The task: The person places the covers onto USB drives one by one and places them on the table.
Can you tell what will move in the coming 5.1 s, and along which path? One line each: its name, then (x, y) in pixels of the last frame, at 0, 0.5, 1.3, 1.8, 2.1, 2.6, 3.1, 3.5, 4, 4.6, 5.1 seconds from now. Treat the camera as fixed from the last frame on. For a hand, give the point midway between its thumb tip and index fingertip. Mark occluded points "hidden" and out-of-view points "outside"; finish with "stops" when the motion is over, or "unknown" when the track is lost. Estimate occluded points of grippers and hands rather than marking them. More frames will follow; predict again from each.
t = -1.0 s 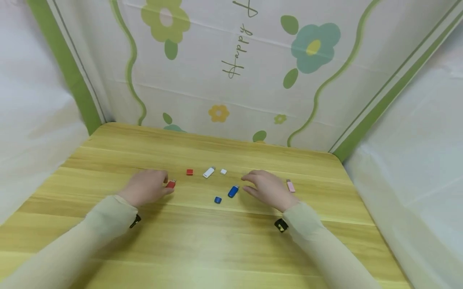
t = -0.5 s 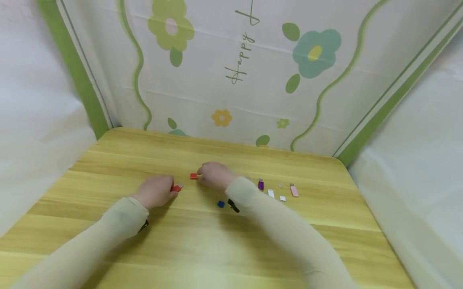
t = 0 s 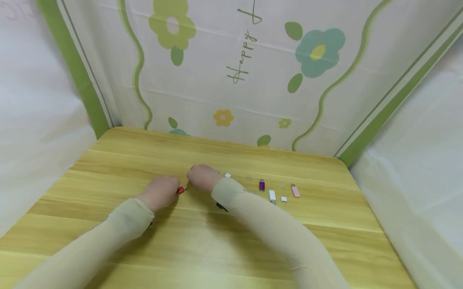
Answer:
red USB drive: (180, 190) (183, 186) (224, 212) (248, 229) (256, 238) (259, 242) (259, 241) (259, 239) (255, 229) (247, 226) (250, 232)
red USB cap: (202, 175) (210, 174) (264, 213) (280, 233) (277, 241) (272, 245) (264, 242) (264, 240) (259, 230) (253, 227) (256, 233)
left hand: (172, 195) (177, 192) (218, 211) (238, 226) (245, 232) (247, 237) (248, 237) (252, 238) (248, 229) (250, 231) (254, 237)
right hand: (192, 183) (209, 180) (259, 214) (276, 235) (273, 244) (268, 246) (262, 246) (263, 245) (257, 231) (254, 226) (259, 230)

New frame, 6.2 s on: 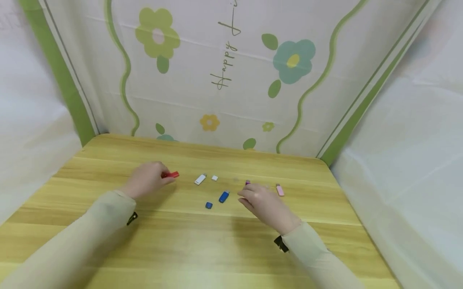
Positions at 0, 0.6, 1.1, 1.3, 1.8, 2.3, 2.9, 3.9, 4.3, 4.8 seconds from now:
red USB drive: (169, 175) (160, 167) (159, 169) stops
red USB cap: (176, 173) hidden hidden hidden (164, 166) stops
white USB drive: (200, 179) (200, 179) (200, 179) (200, 179) (205, 177) (203, 176) (194, 179) (200, 198) (202, 215) (209, 222)
white USB cap: (214, 178) (214, 178) (214, 178) (215, 177) hidden hidden hidden (234, 196) (234, 215) (233, 221)
left hand: (170, 182) (159, 173) (159, 173) (176, 170) (201, 181) (198, 181) (190, 184) (197, 205) (199, 222) (201, 229)
right hand: (238, 201) (227, 182) (218, 180) (216, 181) (215, 182) (214, 179) (217, 185) (231, 199) (234, 221) (228, 232)

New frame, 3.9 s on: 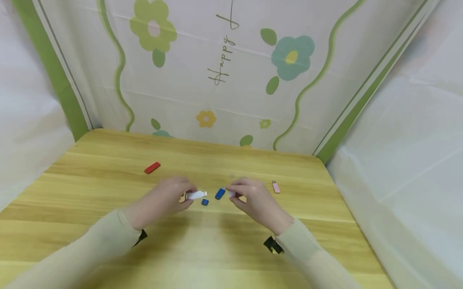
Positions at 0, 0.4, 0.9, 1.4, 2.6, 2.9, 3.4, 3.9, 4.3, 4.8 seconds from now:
white USB drive: (196, 195) (198, 215) (204, 224) (207, 228) (212, 231) (210, 231) (206, 219) (187, 175) (180, 164) (179, 163)
white USB cap: (231, 193) (234, 216) (229, 226) (226, 228) (218, 230) (217, 230) (214, 217) (193, 173) (185, 162) (183, 162)
left hand: (192, 202) (195, 219) (197, 227) (201, 231) (208, 233) (207, 231) (201, 223) (184, 180) (177, 168) (175, 168)
right hand: (227, 196) (230, 218) (225, 229) (222, 231) (215, 234) (213, 234) (213, 224) (224, 200) (227, 191) (224, 193)

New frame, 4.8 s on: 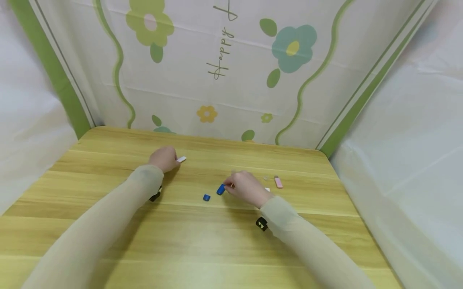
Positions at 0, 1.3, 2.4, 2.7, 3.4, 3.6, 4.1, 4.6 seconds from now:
blue USB drive: (221, 189) hidden (236, 193) (241, 196) (247, 206) (241, 213) (229, 218) (228, 217)
blue USB cap: (206, 197) (209, 198) (212, 193) (213, 192) (209, 207) (209, 209) (213, 217) (213, 218)
left hand: (176, 165) (205, 201) (208, 196) (212, 197) (209, 213) (210, 217) (211, 222) (214, 224)
right hand: (224, 189) (223, 189) (235, 196) (236, 197) (243, 210) (237, 216) (227, 222) (225, 221)

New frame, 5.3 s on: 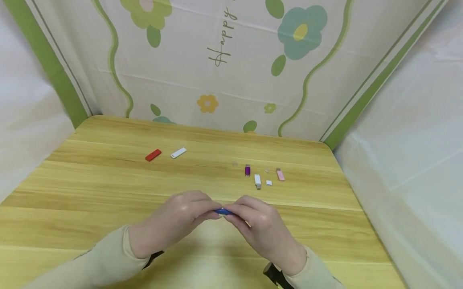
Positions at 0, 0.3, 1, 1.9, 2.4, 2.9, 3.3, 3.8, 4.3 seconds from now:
blue USB drive: (227, 212) (225, 211) (220, 198) (204, 153) (198, 153) (199, 154) (200, 154) (201, 154) hidden
blue USB cap: (219, 211) (218, 211) (212, 197) (199, 154) hidden hidden hidden (198, 156) hidden
left hand: (222, 216) (222, 216) (215, 203) (198, 162) (195, 157) (195, 156) (195, 156) (195, 158) (214, 159)
right hand: (224, 215) (221, 213) (217, 202) (203, 157) (196, 155) (198, 155) (197, 155) (199, 154) (235, 147)

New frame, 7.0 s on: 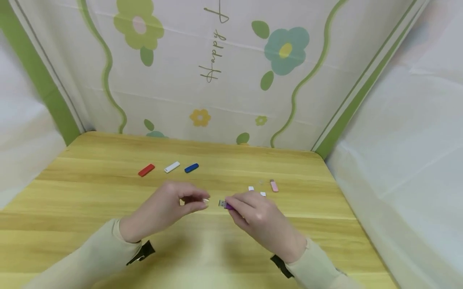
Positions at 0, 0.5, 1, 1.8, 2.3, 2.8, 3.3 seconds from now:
purple USB drive: (228, 206) (220, 218) (217, 226) (213, 229) (209, 228) (208, 223) (212, 194)
clear USB cap: (206, 201) (206, 215) (205, 223) (205, 229) (203, 228) (204, 222) (207, 195)
left hand: (206, 206) (206, 221) (204, 228) (207, 234) (207, 233) (205, 228) (209, 202)
right hand: (226, 206) (217, 221) (214, 227) (210, 230) (206, 230) (205, 226) (209, 199)

